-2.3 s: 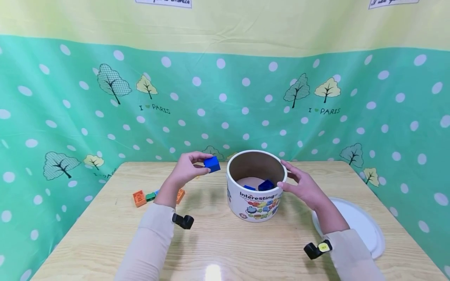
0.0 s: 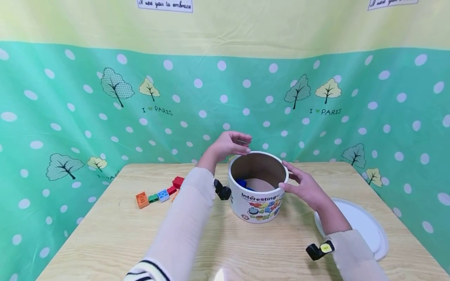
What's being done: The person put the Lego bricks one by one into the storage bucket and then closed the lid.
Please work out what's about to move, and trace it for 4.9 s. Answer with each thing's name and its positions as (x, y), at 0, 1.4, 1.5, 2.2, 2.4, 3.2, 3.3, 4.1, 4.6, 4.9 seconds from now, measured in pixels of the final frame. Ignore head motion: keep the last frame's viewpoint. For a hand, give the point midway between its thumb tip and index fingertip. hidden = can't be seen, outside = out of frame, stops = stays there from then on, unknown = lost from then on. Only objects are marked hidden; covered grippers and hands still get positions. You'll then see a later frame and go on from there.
orange Lego brick: (174, 197) (174, 197) (174, 197) (174, 197) (174, 197) (178, 196) (178, 196) (186, 201) (191, 195) (195, 193)
left hand: (248, 145) (203, 176) (199, 178) (179, 188) (177, 192) (176, 196) (176, 196) (182, 203) (187, 197) (191, 193)

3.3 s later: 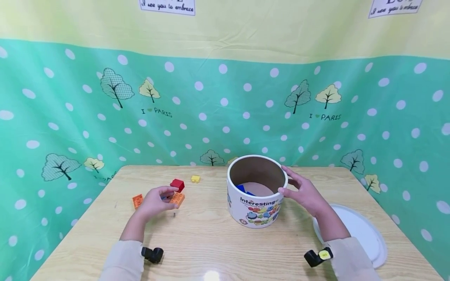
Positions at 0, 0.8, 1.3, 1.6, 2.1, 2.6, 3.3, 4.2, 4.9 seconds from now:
orange Lego brick: (177, 199) (185, 204) (190, 198) (195, 196) (205, 190) (218, 178) (239, 167) (256, 156) (259, 156)
left hand: (174, 199) (180, 206) (185, 200) (190, 197) (201, 191) (214, 179) (236, 169) (253, 157) (256, 156)

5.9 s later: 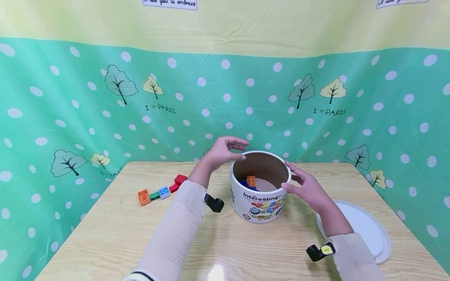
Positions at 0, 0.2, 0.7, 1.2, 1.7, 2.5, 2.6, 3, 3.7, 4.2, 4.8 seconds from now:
left hand: (245, 151) (240, 153) (225, 160) (208, 170) (192, 175) (163, 181) (161, 183) (149, 188) (138, 196) (138, 198) (141, 199)

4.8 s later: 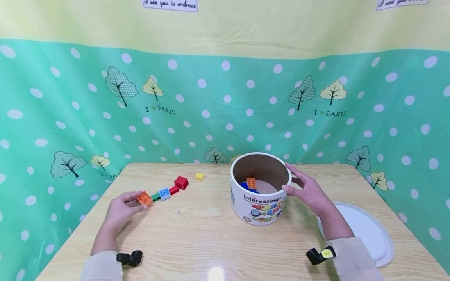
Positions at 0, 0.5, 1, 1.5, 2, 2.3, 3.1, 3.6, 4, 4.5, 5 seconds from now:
orange Lego brick: (145, 200) (149, 195) (167, 190) (189, 188) (205, 180) (213, 173) (240, 160) (252, 157) (255, 158) (269, 187) (269, 187)
left hand: (140, 201) (143, 196) (161, 191) (183, 189) (201, 180) (208, 174) (237, 159) (249, 156) (251, 157) (255, 154) (237, 156)

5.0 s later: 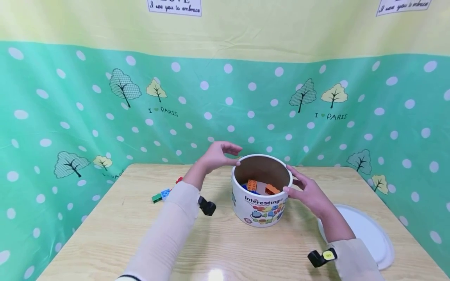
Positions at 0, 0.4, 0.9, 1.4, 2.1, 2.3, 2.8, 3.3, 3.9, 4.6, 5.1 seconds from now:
green Lego brick: (157, 197) (157, 197) (157, 197) (157, 197) (157, 197) (157, 197) (157, 197) (157, 197) (154, 199) (159, 194) (169, 191)
left hand: (238, 157) (220, 161) (194, 166) (172, 177) (155, 188) (152, 190) (152, 197) (153, 198) (149, 202) (153, 196) (162, 194)

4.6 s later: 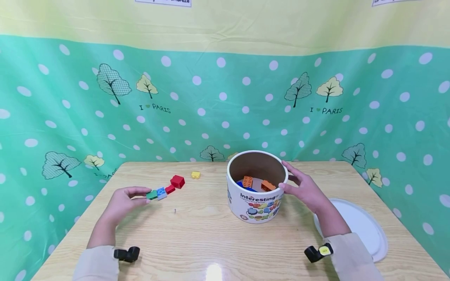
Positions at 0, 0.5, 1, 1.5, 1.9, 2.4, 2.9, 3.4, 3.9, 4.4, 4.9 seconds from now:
green Lego brick: (152, 194) (161, 191) (170, 190) (181, 186) (194, 182) (213, 176) (230, 170) (243, 164) (250, 155) (256, 182) (256, 182)
left hand: (146, 196) (155, 194) (165, 193) (176, 189) (188, 185) (208, 180) (226, 173) (239, 166) (247, 156) (247, 156) (230, 157)

